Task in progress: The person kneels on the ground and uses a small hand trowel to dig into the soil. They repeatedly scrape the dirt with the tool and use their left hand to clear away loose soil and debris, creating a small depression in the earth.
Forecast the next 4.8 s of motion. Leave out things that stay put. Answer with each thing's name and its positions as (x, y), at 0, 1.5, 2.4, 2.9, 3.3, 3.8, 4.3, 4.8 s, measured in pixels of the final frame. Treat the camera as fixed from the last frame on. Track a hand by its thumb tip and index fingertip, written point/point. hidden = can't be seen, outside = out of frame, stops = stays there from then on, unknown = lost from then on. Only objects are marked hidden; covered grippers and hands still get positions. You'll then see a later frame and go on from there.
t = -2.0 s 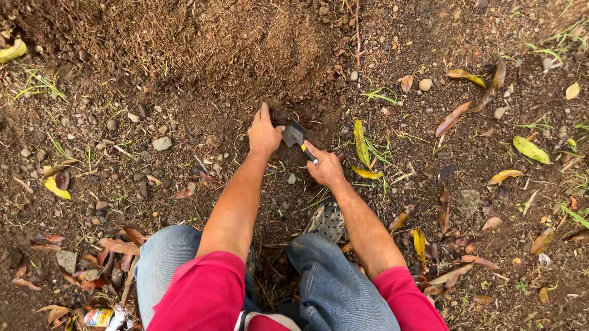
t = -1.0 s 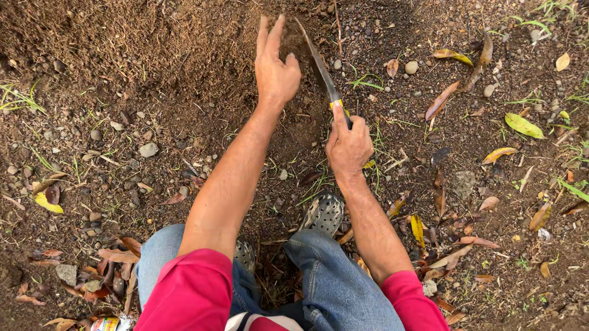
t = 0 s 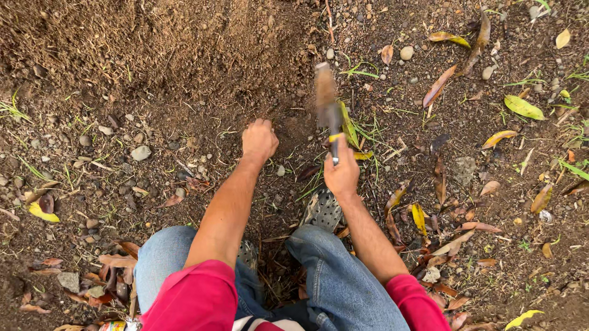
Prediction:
hand trowel with black and yellow handle: (331, 120) (308, 158) (287, 132) (279, 139) (310, 95) (319, 134) (297, 142) (326, 102)
left hand: (270, 132)/(268, 130) (257, 150)/(254, 148) (263, 128)/(246, 110) (263, 119)/(240, 100) (264, 58)/(264, 35) (287, 139)/(283, 129) (276, 138)/(273, 113) (279, 83)/(279, 69)
right hand: (329, 155)/(344, 132) (321, 183)/(319, 161) (296, 153)/(296, 131) (294, 165)/(289, 141) (323, 130)/(324, 111) (325, 167)/(331, 142) (307, 171)/(307, 145) (332, 146)/(338, 122)

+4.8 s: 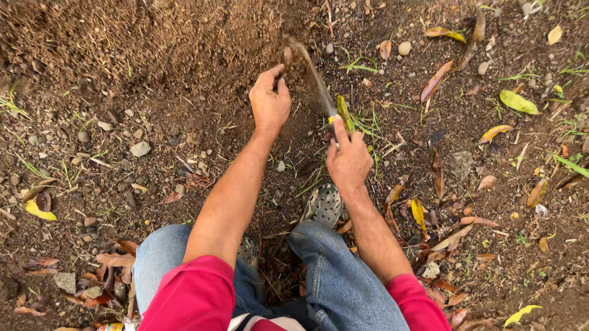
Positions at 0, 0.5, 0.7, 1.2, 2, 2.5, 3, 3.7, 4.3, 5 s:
hand trowel with black and yellow handle: (327, 101) (332, 148) (329, 149) (334, 138) (336, 105) (319, 101) (317, 104) (331, 159) (321, 149) (321, 141)
left hand: (280, 82)/(280, 69) (289, 116)/(287, 108) (291, 86)/(293, 71) (289, 70)/(290, 60) (321, 97)/(308, 104) (313, 91)/(313, 106) (314, 93)/(313, 109) (323, 155)/(320, 166) (311, 141)/(309, 151) (323, 121)/(315, 91)
right hand: (334, 145)/(339, 121) (337, 178)/(346, 155) (336, 180)/(343, 158) (339, 172)/(347, 149) (331, 144)/(342, 121) (356, 204)/(357, 200) outside/(413, 308) (337, 195)/(342, 167) (325, 175)/(330, 152) (316, 158)/(320, 131)

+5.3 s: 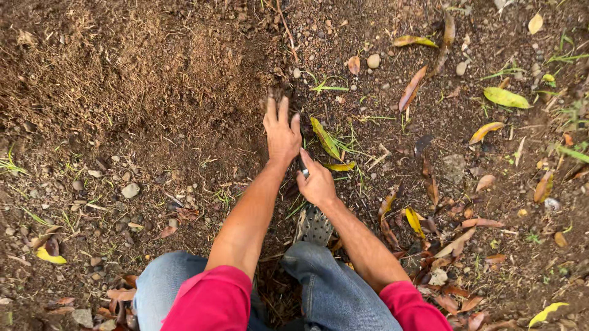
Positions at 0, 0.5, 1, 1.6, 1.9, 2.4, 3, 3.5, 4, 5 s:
hand trowel with black and yellow handle: (302, 163) (295, 114) (300, 103) (304, 101) (305, 102) (306, 104) (314, 107) (316, 135) (312, 188) (307, 176)
left hand: (298, 114)/(285, 95) (252, 64)/(245, 69) (256, 75)/(253, 44) (233, 61)/(241, 56) (242, 61)/(241, 46) (245, 66)/(255, 44) (269, 105)/(272, 99) (227, 60)/(219, 45) (304, 186)/(301, 192) (299, 164)/(289, 170)
right hand: (299, 173)/(302, 146) (304, 158)/(309, 129) (309, 145)/(314, 115) (313, 144)/(320, 115) (312, 145)/(318, 116) (313, 147)/(320, 117) (321, 151)/(330, 122) (323, 172)/(330, 145) (317, 215)/(317, 189) (313, 202)/(311, 176)

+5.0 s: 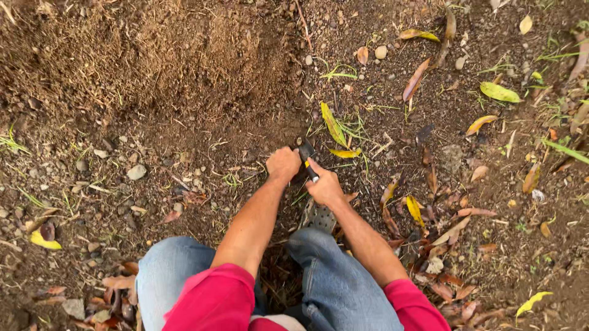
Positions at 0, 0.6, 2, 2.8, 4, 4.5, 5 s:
hand trowel with black and yellow handle: (306, 157) (299, 154) (292, 76) (285, 75) (310, 101) (319, 108) (317, 166)
left hand: (298, 147)/(288, 153) (292, 149)/(279, 114) (254, 32)/(255, 33) (233, 65)/(242, 41) (274, 105)/(274, 101) (229, 35)/(229, 27) (304, 161)/(300, 167)
right hand: (311, 184)/(309, 158) (311, 182)/(305, 155) (308, 118)/(306, 88) (307, 111)/(301, 86) (321, 139)/(327, 112) (327, 144)/(336, 117) (328, 193)/(327, 168)

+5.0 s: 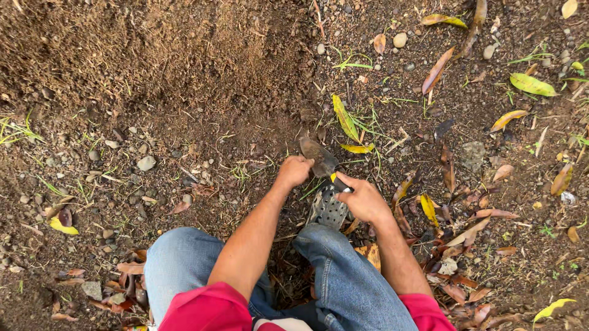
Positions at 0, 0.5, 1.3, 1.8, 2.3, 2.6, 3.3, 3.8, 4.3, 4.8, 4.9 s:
hand trowel with black and yellow handle: (327, 166) (299, 144) (287, 137) (281, 91) (280, 81) (289, 92) (310, 119) (305, 140) (306, 134) (295, 141) (297, 135)
left hand: (313, 158)/(307, 164) (286, 138)/(276, 139) (264, 120)/(249, 98) (241, 67)/(239, 54) (248, 63)/(242, 66) (324, 58)/(315, 41) (251, 105)/(248, 105) (303, 144)/(291, 140) (287, 121)/(261, 107) (271, 97)/(262, 95) (267, 86)/(263, 89)
right hand: (337, 194)/(337, 169) (311, 174)/(309, 151) (304, 167)/(299, 140) (304, 127)/(296, 102) (303, 123)/(299, 95) (295, 62)/(302, 46) (318, 157)/(325, 131) (315, 171)/(318, 148) (317, 165)/(311, 139) (310, 173)/(306, 146) (312, 172)/(310, 144)

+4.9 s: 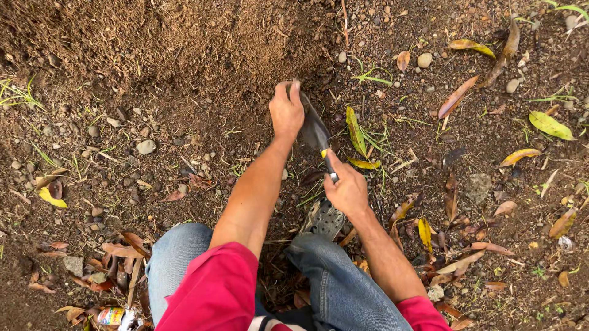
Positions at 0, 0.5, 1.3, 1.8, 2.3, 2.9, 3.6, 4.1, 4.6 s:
hand trowel with black and yellow handle: (319, 139) (351, 106) (368, 134) (361, 146) (341, 156) (376, 139) (416, 121) (367, 131) (360, 144)
small green grass tuft: (370, 78) (370, 78) (370, 78) (370, 78) (370, 78) (370, 78) (342, 70) (335, 88) hidden
left hand: (297, 84)/(290, 86) (297, 26)/(296, 33) (324, 96)/(323, 86) (329, 113)/(328, 109) (307, 145)/(311, 140) (330, 127)/(332, 124) (350, 87)/(346, 88) (340, 103)/(337, 103) (291, 158)/(283, 156)
right hand: (329, 178)/(332, 150) (353, 151)/(365, 124) (370, 176)/(384, 148) (363, 186)/(375, 160) (351, 192)/(358, 165) (370, 175)/(386, 154) (388, 159)/(414, 139) (368, 170)/(384, 145) (360, 182)/(374, 159)

